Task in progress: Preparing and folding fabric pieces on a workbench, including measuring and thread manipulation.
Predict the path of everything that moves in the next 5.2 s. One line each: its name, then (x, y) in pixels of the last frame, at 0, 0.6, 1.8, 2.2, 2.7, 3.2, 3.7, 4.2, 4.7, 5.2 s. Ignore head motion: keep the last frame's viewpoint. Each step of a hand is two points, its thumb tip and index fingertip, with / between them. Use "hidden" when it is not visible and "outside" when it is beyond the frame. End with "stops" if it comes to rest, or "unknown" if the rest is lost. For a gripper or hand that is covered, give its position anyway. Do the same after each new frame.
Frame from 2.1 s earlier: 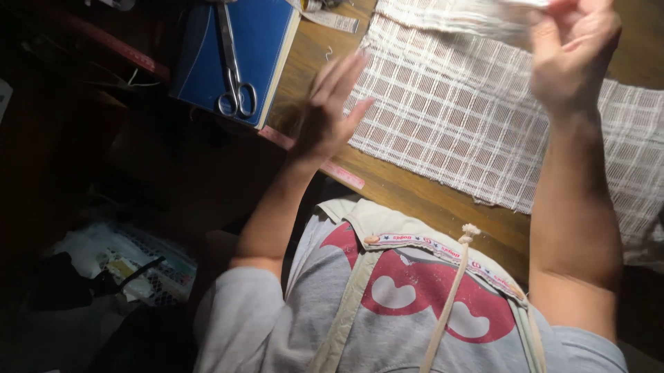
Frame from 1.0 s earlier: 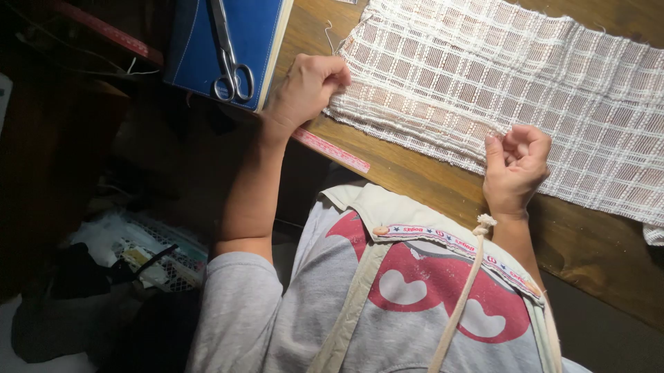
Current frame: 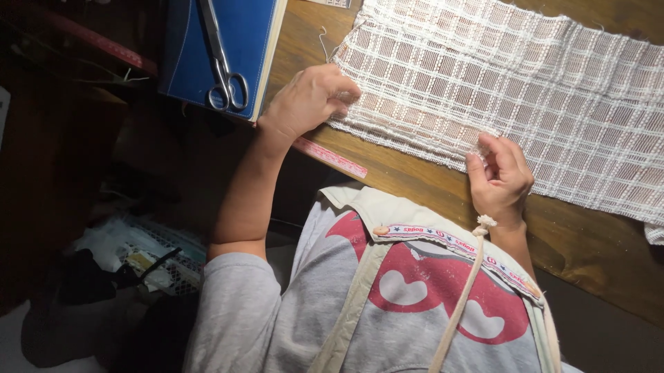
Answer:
long white plaid fabric panel: (519, 93) (519, 93) (498, 93) (503, 72) (503, 68) (503, 68) (506, 70) (534, 86) (540, 84) (545, 66)
narrow white plaid fabric strip: (410, 124) (405, 123) outside stops
left hand: (345, 111)/(353, 100) (338, 93)/(349, 88) (313, 72)/(319, 70) (330, 58)/(337, 51) (338, 46)/(329, 48) (419, 126)/(429, 76) (417, 127)/(430, 81) (418, 128)/(435, 86) stops
right hand: (472, 152)/(480, 139) (469, 154)/(475, 141) (497, 171)/(492, 152) (547, 101)/(540, 102) (520, 92)/(536, 92) (539, 95)/(540, 90) (536, 99)/(548, 95) (578, 91)/(575, 94) (581, 78)/(601, 64) (508, 96)/(521, 98)

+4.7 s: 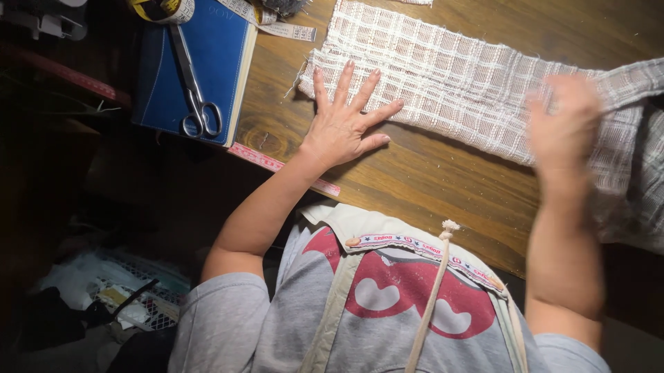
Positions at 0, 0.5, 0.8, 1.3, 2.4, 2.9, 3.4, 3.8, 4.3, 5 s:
long white plaid fabric panel: (493, 98) (496, 83) (497, 80) (491, 98) (515, 102) (510, 101) (508, 99) (520, 96) (483, 80) (478, 64)
yellow thread snips: hidden hidden hidden hidden hidden hidden hidden (489, 194) (358, 68) (372, 76)
left hand: (391, 142)/(402, 103) (389, 141)/(401, 102) (389, 141)/(402, 102) (389, 142)/(400, 102) (364, 73)/(371, 59) (362, 66)/(368, 62) (357, 59)/(357, 62) (359, 58)/(361, 57) (351, 59)/(354, 53) (358, 66)/(359, 58)
right hand: (529, 93)/(543, 80) (469, 111)/(480, 112) (475, 106)/(474, 102) (412, 105)/(413, 81) (372, 64)/(371, 66) (389, 71)/(382, 68) (447, 274)/(437, 274) (470, 207)/(496, 159) (352, 72)/(362, 65) (368, 74)/(372, 77)

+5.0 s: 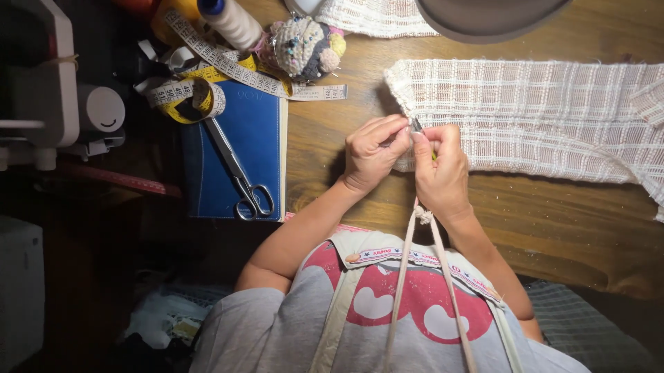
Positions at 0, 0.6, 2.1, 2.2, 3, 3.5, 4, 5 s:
long white plaid fabric panel: (550, 119) (551, 121) (549, 122) (548, 122) (549, 123) (538, 121) (544, 117) (564, 105)
yellow thread snips: (425, 140) (424, 148) (408, 145) (408, 146) (416, 140) (455, 234) stops
left hand: (407, 129)/(408, 122) (406, 135)/(405, 131) (390, 119)/(395, 114) (391, 119)/(395, 114) (394, 123)/(397, 120) (376, 165)/(360, 144) (375, 177)/(367, 172) (447, 198)/(458, 167)
right hand: (420, 137)/(423, 136) (420, 140)/(423, 142) (407, 138)/(412, 136) (407, 137)/(412, 137) (414, 135)/(427, 133) (459, 193)/(468, 185) (502, 160)/(515, 158) (504, 142)/(520, 141)

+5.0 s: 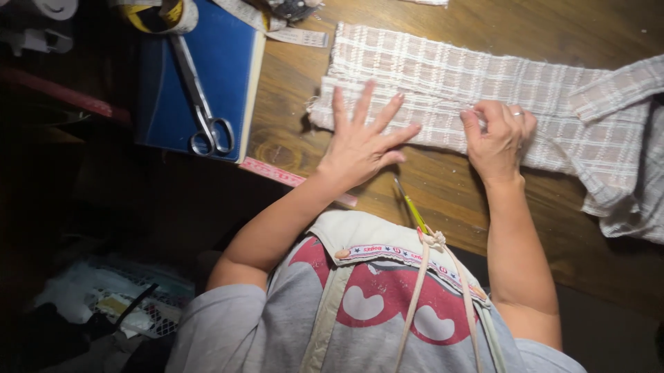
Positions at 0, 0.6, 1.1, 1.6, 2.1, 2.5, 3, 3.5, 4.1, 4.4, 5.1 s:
long white plaid fabric panel: (519, 98) (537, 118) (499, 105) (499, 105) (499, 105) (499, 105) (499, 105) (499, 105) (499, 105) (489, 106) (485, 114)
narrow white plaid fabric strip: (622, 88) outside (625, 185) (388, 148) (390, 128) (392, 127) (392, 121) (395, 120) (473, 82) (491, 66) (491, 66)
left hand: (405, 152)/(419, 124) (405, 168)/(424, 129) (333, 115)/(322, 96) (330, 118)/(325, 109) (330, 120)/(328, 107) (334, 122)/(325, 110) (334, 122)/(315, 96) (334, 121)/(316, 107) (329, 112)/(315, 86) (330, 116)/(321, 102) (334, 112)/(325, 109)
right hand: (463, 112)/(478, 114) (584, 102)/(593, 84) (614, 125)/(646, 124) (371, 125)/(366, 97) (436, 115)/(448, 114) (456, 141)/(477, 115) (457, 124)/(482, 112) (461, 123)/(481, 118) (567, 82)/(576, 81) (527, 109)/(544, 97) (485, 137)/(486, 141)

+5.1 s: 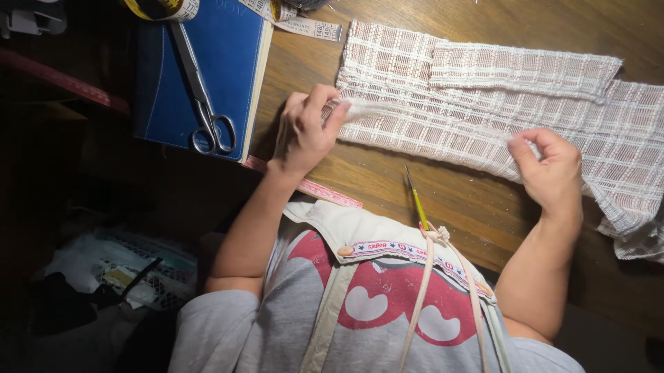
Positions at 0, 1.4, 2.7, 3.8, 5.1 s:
long white plaid fabric panel: (514, 119) (548, 127) (530, 114) (530, 114) (529, 97)
narrow white plaid fabric strip: (524, 69) (543, 65) (414, 131) (405, 129) (412, 173)
left hand: (349, 108)/(340, 105) (422, 188)/(432, 140) (357, 127)/(355, 108) (345, 114)/(330, 108) (341, 99)/(328, 104)
right hand: (509, 142)/(510, 146) (472, 66)/(477, 63) (475, 132)/(492, 125) (478, 129)/(488, 130) (495, 115)/(497, 118)

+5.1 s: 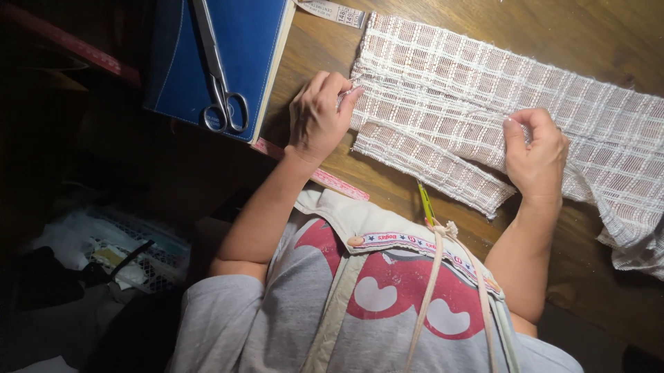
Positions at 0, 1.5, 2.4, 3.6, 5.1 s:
long white plaid fabric panel: (545, 104) (567, 144) (576, 164) (523, 147) (622, 228)
left hand: (359, 91)/(346, 94) (382, 91)/(405, 58) (497, 163)/(512, 122) (555, 221)/(589, 211) (599, 239)/(624, 210)
right hand: (508, 119)/(510, 123) (470, 124)/(476, 128) (639, 289)/(649, 284) outside (661, 324)/outside

